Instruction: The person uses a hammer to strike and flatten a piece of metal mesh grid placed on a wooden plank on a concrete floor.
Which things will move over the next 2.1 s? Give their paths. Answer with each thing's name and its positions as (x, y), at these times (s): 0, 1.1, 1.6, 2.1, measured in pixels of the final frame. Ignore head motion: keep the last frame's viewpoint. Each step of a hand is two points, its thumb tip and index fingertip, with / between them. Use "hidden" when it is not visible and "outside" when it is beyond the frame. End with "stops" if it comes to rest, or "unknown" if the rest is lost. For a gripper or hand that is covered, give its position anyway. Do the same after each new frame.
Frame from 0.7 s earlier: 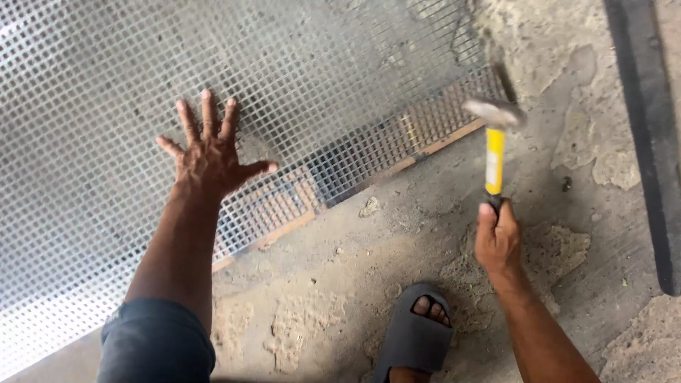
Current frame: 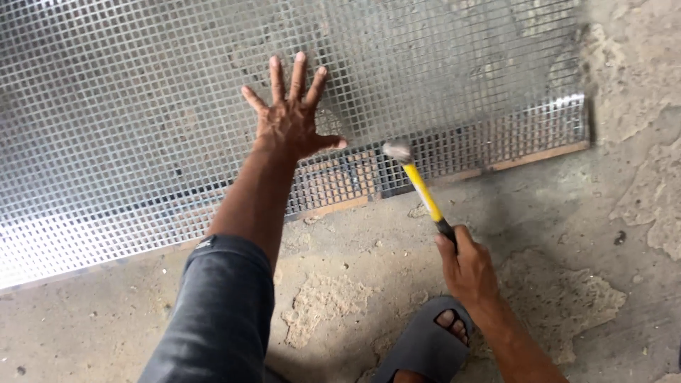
yellow-handled hammer: (422, 191) (366, 199) (400, 188) (424, 190)
left hand: (347, 144)/(323, 68) (276, 160)/(253, 86) (275, 162)/(252, 87) (258, 171)/(241, 91)
right hand: (439, 244)/(443, 239) (388, 246)/(396, 231) (419, 237)/(429, 238) (437, 230)/(452, 231)

